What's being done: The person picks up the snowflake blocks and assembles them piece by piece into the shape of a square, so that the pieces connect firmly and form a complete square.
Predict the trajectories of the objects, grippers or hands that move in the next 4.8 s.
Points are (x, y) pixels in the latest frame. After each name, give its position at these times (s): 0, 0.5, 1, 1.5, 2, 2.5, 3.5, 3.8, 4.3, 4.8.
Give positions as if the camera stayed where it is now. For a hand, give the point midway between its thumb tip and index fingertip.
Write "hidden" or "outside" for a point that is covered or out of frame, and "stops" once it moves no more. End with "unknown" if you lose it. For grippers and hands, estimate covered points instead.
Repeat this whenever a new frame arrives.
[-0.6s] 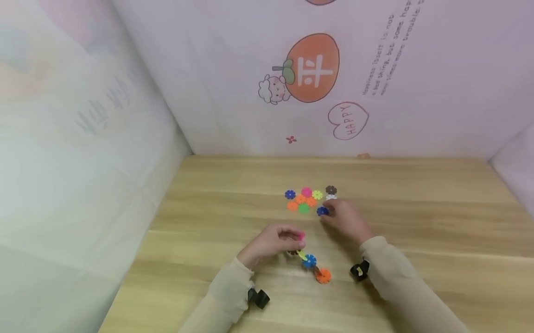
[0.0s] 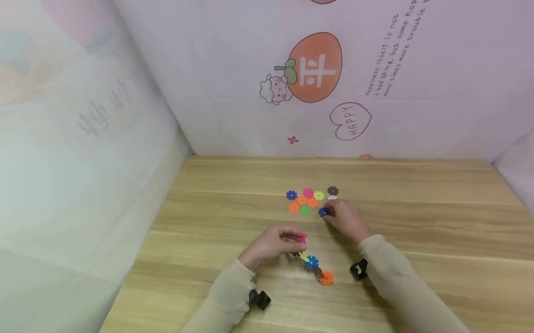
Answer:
dark blue snowflake block: (325, 212) (324, 218) (321, 222) (318, 226) (313, 231) (310, 234) (306, 239) stops
right hand: (329, 213) (328, 217) (328, 222) (324, 226) (318, 230) (315, 234) (312, 238) (312, 235) (325, 216) (340, 202)

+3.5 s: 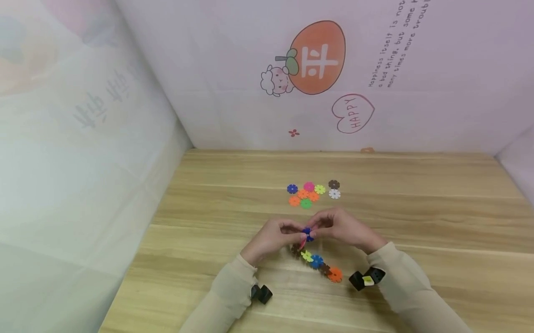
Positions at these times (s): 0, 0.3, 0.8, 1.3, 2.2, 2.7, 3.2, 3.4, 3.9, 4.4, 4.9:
white snowflake block: (335, 193) (335, 193) (335, 193) (335, 193) (334, 200) (324, 207) (313, 219) (313, 220) (309, 224) (307, 228) (306, 233)
right hand: (313, 233) (314, 229) (326, 210) (341, 196) (340, 200) (330, 208) (318, 220) (317, 221) (313, 226) (312, 229) (311, 233)

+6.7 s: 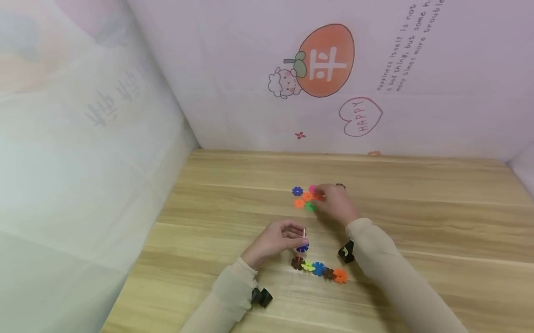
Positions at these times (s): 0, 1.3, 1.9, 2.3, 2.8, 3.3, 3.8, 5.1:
white snowflake block: (305, 233) (303, 232) (304, 233) (304, 236) (306, 238) (302, 240) (299, 242) (297, 242)
orange snowflake block: (308, 197) (311, 210) (310, 220) (307, 227) (306, 229) (304, 230) (299, 231) (297, 233)
right hand: (318, 196) (316, 210) (315, 219) (311, 226) (309, 229) (308, 225) (332, 197) (326, 194)

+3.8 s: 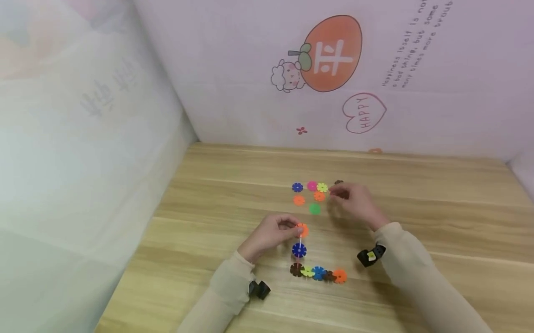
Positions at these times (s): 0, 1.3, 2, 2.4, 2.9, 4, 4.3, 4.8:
yellow snowflake block: (322, 188) (323, 190) (327, 206) (319, 223) (311, 232) stops
right hand: (334, 195) (327, 191) (332, 209) (324, 227) (319, 236) stops

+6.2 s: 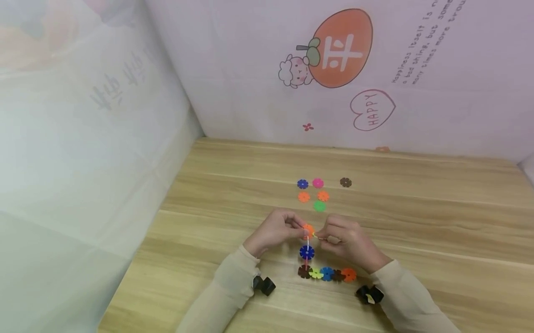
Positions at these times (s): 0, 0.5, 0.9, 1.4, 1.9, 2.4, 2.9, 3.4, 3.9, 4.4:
yellow snowflake block: (316, 235) (327, 229) (319, 234) (316, 238) (319, 237) (316, 231) stops
green snowflake block: (320, 206) (320, 206) (320, 206) (320, 206) (320, 206) (320, 206) (320, 206) (319, 205) (323, 215) (330, 226)
right hand: (322, 240) (334, 236) (326, 239) (323, 240) (325, 237) (331, 213) (325, 209) (326, 207) (325, 218) (335, 230)

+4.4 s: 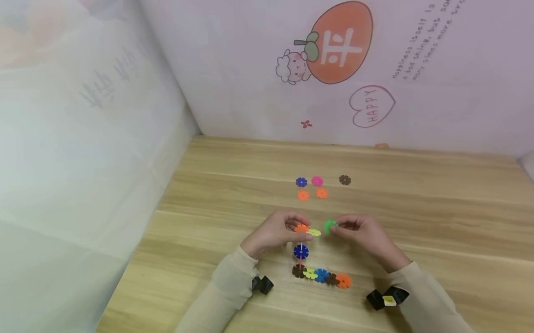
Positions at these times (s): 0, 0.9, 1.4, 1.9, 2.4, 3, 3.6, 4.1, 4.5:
dark blue snowflake block: (300, 252) (300, 256) (299, 255) (296, 260) stops
white snowflake block: (301, 243) (300, 247) (299, 245) (294, 250) stops
orange snowflake block: (301, 228) (300, 232) (298, 230) (292, 242) (288, 241) stops
yellow snowflake block: (314, 232) (313, 236) (313, 236) (304, 239) (299, 239) stops
green snowflake block: (330, 227) (321, 234) (319, 233) (313, 236) (307, 235) stops
orange snowflake block: (322, 193) (322, 193) (322, 193) (322, 193) (322, 193) (321, 193) (327, 195) (333, 209) (331, 219)
right hand: (334, 229) (327, 238) (325, 235) (324, 233) (328, 207) (325, 193) (329, 195) (337, 209) (336, 222)

